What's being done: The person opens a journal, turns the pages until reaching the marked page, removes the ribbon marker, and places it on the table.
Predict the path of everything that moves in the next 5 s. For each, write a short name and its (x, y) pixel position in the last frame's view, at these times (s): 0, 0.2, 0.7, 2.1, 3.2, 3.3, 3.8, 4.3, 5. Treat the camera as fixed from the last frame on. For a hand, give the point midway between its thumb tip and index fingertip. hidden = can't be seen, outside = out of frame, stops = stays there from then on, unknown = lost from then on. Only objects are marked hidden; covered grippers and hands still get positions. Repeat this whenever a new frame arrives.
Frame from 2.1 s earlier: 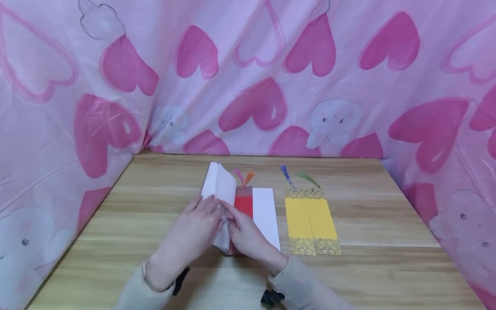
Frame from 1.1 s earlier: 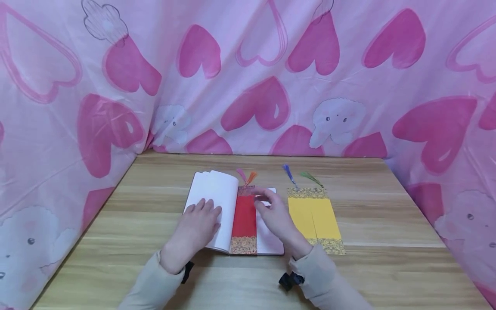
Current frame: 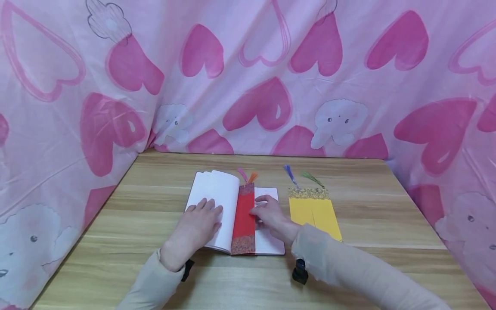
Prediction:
red bookmark with orange tassel: (244, 219) (244, 218) (255, 215) (344, 190) (349, 222) stops
right hand: (253, 208) (251, 210) (262, 205) (352, 184) (360, 220) (360, 219) (353, 213) (314, 199) (261, 230)

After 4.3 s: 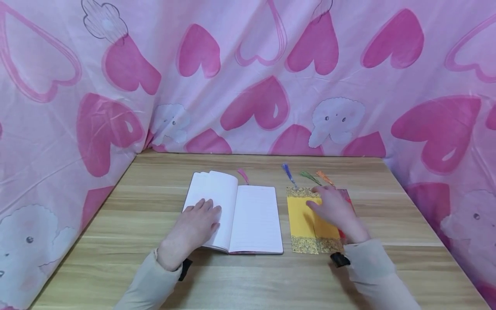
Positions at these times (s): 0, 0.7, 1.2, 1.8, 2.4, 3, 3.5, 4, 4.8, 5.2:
left hand: (218, 221) (218, 221) (218, 221) (218, 222) (220, 219) (222, 216) (231, 216) (238, 224) (227, 225) (225, 226)
right hand: (311, 198) (259, 229) (256, 238) (260, 223) (249, 204) (229, 222) (226, 224) (224, 234) (248, 234) (253, 237)

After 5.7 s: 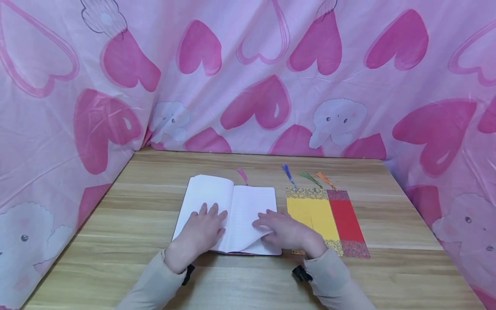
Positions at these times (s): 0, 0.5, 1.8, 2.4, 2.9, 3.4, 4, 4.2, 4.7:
left hand: (224, 226) (222, 224) (229, 203) (231, 221) (224, 226) stops
right hand: (258, 234) (252, 213) (220, 230) (218, 249) (247, 235) (255, 237) (259, 235) (259, 228) (251, 203)

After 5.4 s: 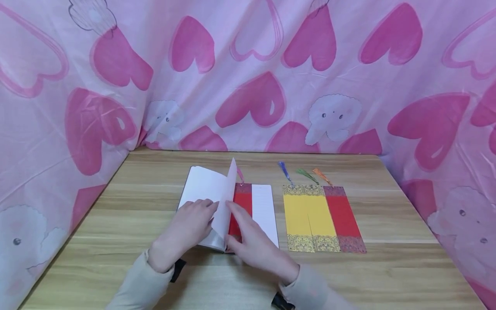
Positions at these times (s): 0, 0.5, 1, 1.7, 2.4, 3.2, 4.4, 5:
red bookmark with pink tassel: (242, 215) (242, 215) (242, 215) (242, 215) (239, 217) (256, 201) (358, 175) (370, 208)
left hand: (215, 217) (212, 201) (224, 211) (220, 221) stops
right hand: (223, 221) (216, 234) (213, 244) (238, 210) (253, 199) (262, 195) (365, 165) (380, 201)

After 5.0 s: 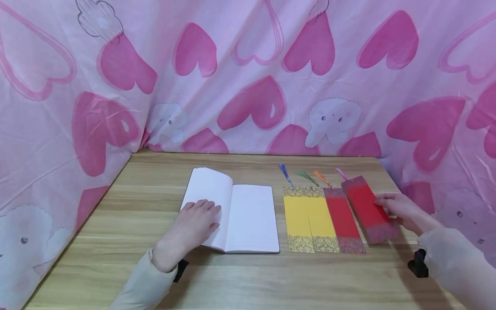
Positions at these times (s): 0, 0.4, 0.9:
red bookmark with pink tassel: (369, 209) (368, 214) (367, 220)

